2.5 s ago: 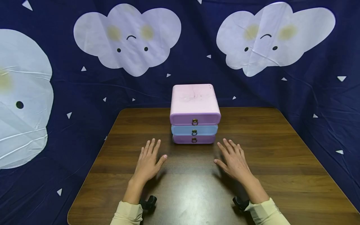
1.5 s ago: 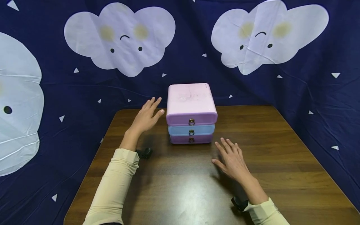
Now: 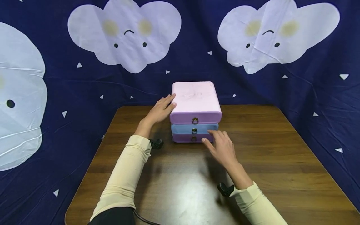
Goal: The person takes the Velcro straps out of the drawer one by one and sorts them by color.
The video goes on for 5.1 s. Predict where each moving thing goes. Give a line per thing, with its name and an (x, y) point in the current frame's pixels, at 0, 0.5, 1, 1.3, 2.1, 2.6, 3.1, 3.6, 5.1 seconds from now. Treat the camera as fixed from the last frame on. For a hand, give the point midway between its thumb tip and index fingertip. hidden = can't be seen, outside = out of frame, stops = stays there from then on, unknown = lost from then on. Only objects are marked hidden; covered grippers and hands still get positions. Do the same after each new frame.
purple plastic drawer with metal pull: (196, 118) (196, 118) (196, 118) (195, 117) (196, 119) (196, 123) (197, 128) (197, 132) (199, 138)
right hand: (206, 136) (197, 125) (194, 124) (192, 124) (194, 127) (194, 132) (195, 139) (196, 145) (198, 155)

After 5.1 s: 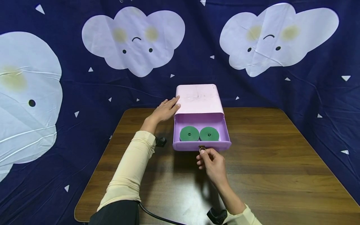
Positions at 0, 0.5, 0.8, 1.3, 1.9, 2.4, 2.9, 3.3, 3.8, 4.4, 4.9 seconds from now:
green Velcro strap roll: (209, 134) (209, 134) (209, 134) (209, 134) (209, 134) (209, 134) (209, 134) (209, 134) (209, 134) (227, 135) (228, 136)
right hand: (201, 153) (201, 156) (201, 156) (203, 157) (211, 140) (215, 121) (215, 122) (213, 129) (211, 134) (209, 139) (210, 139)

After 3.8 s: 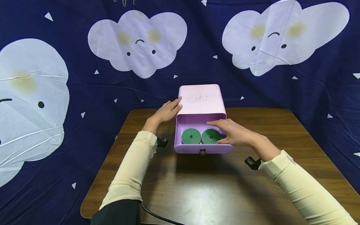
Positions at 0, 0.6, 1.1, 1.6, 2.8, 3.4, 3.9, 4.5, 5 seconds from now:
green Velcro strap roll: (211, 137) (212, 137) (212, 138) (213, 138) (227, 124) (242, 138) (243, 151) (244, 155) (243, 156)
right hand: (213, 134) (211, 139) (211, 140) (211, 139) (229, 124) (244, 138) (243, 151) (244, 155) (245, 153)

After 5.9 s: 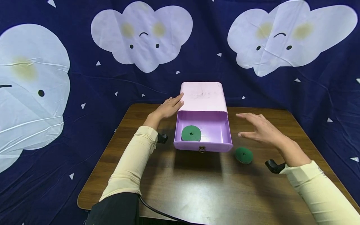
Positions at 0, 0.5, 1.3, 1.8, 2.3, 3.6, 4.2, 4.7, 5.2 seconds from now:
green Velcro strap roll: (191, 134) (191, 134) (191, 134) (191, 134) (191, 134) (192, 134) (195, 129) (210, 120) (241, 123)
right hand: (239, 125) (222, 121) (197, 127) (193, 131) (190, 135) (191, 136) (194, 130) (210, 121) (241, 124)

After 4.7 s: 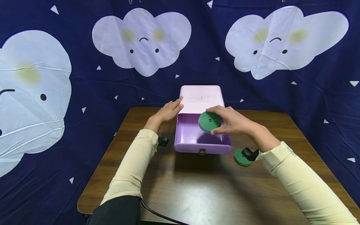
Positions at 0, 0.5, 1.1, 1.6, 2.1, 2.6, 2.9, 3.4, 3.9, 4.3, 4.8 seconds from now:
green Velcro strap roll: (210, 121) (240, 125) (262, 141) (265, 154) (264, 159) (263, 160) stops
right hand: (210, 123) (240, 125) (261, 141) (265, 153) (264, 157) (261, 159) (262, 160) (256, 148) (244, 149) (227, 159) (203, 161)

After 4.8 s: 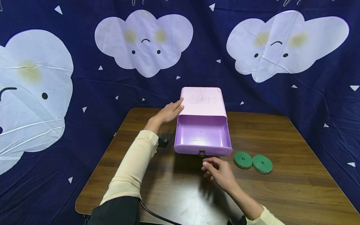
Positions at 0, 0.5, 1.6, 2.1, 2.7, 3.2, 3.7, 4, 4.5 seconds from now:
purple plastic drawer with metal pull: (202, 140) (202, 140) (203, 131) (203, 125) (202, 122) stops
right hand: (203, 162) (200, 157) (200, 141) (200, 133) (199, 129) (199, 126) (199, 126) (203, 126) (210, 130)

